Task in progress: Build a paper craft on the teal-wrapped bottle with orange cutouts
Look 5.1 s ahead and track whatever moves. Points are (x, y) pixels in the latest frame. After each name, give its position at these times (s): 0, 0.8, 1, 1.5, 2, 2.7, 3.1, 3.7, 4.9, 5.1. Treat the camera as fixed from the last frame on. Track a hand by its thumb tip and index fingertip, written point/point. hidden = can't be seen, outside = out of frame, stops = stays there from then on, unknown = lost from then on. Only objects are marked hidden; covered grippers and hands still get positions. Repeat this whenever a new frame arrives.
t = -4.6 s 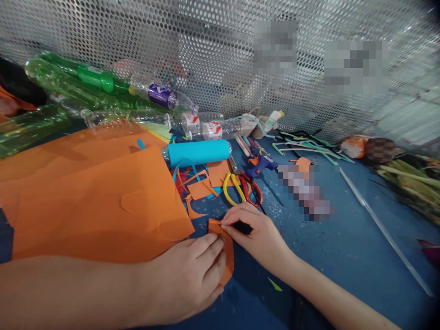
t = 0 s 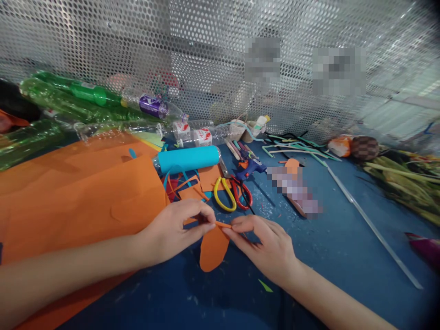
orange rounded paper cutout: (214, 247) (218, 245) (215, 243) (216, 246) (219, 257) (223, 241) (221, 248) (223, 227) (213, 192) (213, 196)
thin orange paper strip: (222, 225) (219, 223) (223, 224) (220, 214) (221, 226) hidden hidden hidden hidden hidden
left hand: (210, 222)/(213, 226) (211, 223)/(214, 222) (209, 220)/(213, 223) (209, 214)/(212, 215) (211, 227)/(218, 228) (209, 212)/(214, 213) (209, 216)/(209, 222) (207, 204)/(213, 194) (150, 210)/(161, 199) (149, 210)/(166, 200)
right hand: (229, 232)/(235, 235) (232, 227)/(228, 226) (230, 230)/(226, 226) (236, 225)/(228, 217) (229, 230)/(227, 228) (234, 227)/(224, 214) (227, 226)/(221, 209) (233, 211)/(231, 213) (213, 226)/(201, 205) (209, 225)/(201, 204)

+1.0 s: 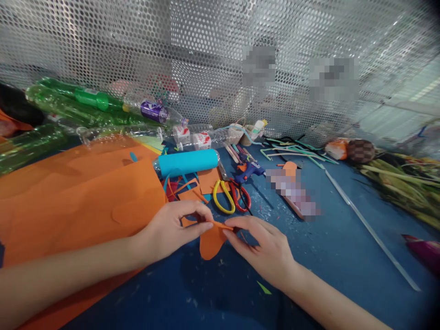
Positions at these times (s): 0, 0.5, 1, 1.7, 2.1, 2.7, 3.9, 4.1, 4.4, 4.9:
orange rounded paper cutout: (212, 240) (213, 244) (215, 250) (220, 232) (221, 235) (224, 222) (217, 191) (215, 201) stops
thin orange paper strip: (221, 225) (219, 216) (219, 228) hidden hidden hidden hidden hidden hidden hidden
left hand: (208, 223)/(212, 225) (208, 216)/(211, 217) (210, 229)/(217, 230) (208, 214)/(213, 215) (208, 218)/(208, 224) (206, 206)/(212, 197) (151, 213)/(161, 201) (149, 213)/(166, 203) stops
right hand: (229, 231)/(225, 227) (234, 227)/(226, 219) (228, 232)/(226, 230) (233, 229)/(222, 216) (225, 227)/(220, 211) (231, 214)/(230, 215) (212, 228)/(200, 207) (208, 227)/(200, 207) (210, 227)/(199, 211) (216, 220)/(205, 211)

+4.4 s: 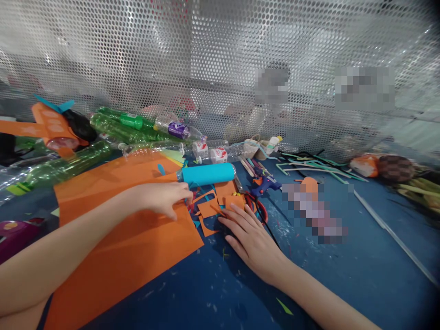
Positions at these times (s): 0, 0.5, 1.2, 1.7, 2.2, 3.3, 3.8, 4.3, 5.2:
orange rounded paper cutout: hidden hidden hidden (174, 207) (227, 256) (226, 254) (226, 254) (227, 258) (226, 251)
thin orange paper strip: hidden hidden (226, 236) (225, 236) (243, 219) (241, 275) stops
blue hot glue gun: (265, 185) (265, 185) (265, 185) (265, 185) (265, 185) (265, 185) (266, 187) (269, 185) (257, 234)
left hand: (176, 215)/(188, 208) (176, 217)/(188, 209) (177, 215)/(186, 209) (175, 213)/(184, 210) (222, 226)/(221, 224) (226, 239)/(222, 241) (225, 254)/(228, 253) (225, 262)/(232, 259) (229, 282)/(233, 277)
right hand: (229, 236)/(218, 220) (234, 229)/(224, 220) (240, 238)/(235, 242) (239, 238)/(235, 241) (250, 223)/(246, 222) (260, 212)/(262, 204) (267, 189)/(266, 191) (262, 186)/(265, 187) (253, 245)/(267, 264)

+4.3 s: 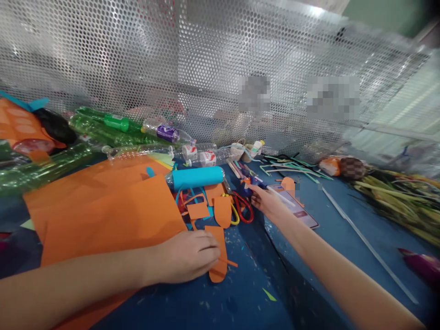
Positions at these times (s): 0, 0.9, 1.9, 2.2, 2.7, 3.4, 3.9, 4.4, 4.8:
thin orange paper strip: (229, 262) (229, 262) (229, 262) (229, 262) (229, 262) (229, 262) (229, 262) (224, 236) (223, 238)
blue hot glue gun: (254, 185) (244, 230) (239, 230) (237, 230) (240, 230) (254, 232) (267, 205) (252, 205) (252, 206)
left hand: (216, 260)/(222, 257) (220, 278)/(223, 273) (216, 279)/(217, 271) (216, 278)/(215, 272) (216, 278)/(216, 270) (218, 280)/(220, 268) (215, 275)/(215, 270) (214, 238)/(214, 240) (217, 241)/(217, 244)
right hand: (247, 186)/(251, 187) (240, 241)/(253, 258) (234, 239)/(252, 258) (232, 240)/(246, 259) (235, 240)/(254, 260) (248, 243)/(262, 258) (257, 212)/(261, 220) (258, 216)/(257, 203) (230, 242)/(225, 243)

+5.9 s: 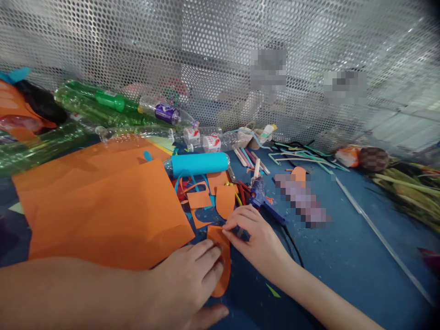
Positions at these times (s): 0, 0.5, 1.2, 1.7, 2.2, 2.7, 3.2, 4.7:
left hand: (230, 312)/(226, 265) (229, 308)/(226, 264) (229, 306)/(226, 264) (217, 240)/(219, 233) (217, 238)/(215, 236) (216, 230)/(217, 230) (215, 230)/(217, 232) (215, 233)/(219, 237)
right hand: (230, 228)/(227, 234) (228, 229)/(224, 234) (228, 230)/(225, 236) (227, 231)/(226, 237) (230, 231)/(227, 232) (229, 231)/(225, 230) (228, 231)/(222, 229) (237, 238)/(231, 241)

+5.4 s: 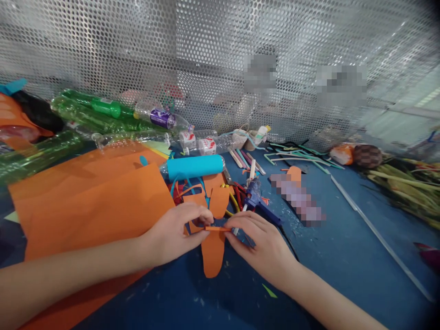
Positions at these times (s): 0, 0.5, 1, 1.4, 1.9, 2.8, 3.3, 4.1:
orange rounded paper cutout: (213, 253) (213, 248) (211, 247) (213, 256) (217, 266) (213, 256) (213, 261) (214, 267)
left hand: (206, 229)/(210, 228) (208, 221)/(209, 221) (206, 223)/(209, 225) (209, 231)/(212, 234) (212, 235)/(217, 241) (209, 230)/(214, 228) (212, 230)/(213, 224) (209, 236)/(214, 238)
right hand: (231, 230)/(225, 230) (237, 231)/(231, 229) (233, 237)/(229, 235) (234, 237)/(229, 237) (233, 241)/(226, 241) (230, 234)/(229, 233) (231, 235)/(227, 232) (228, 241)/(220, 239)

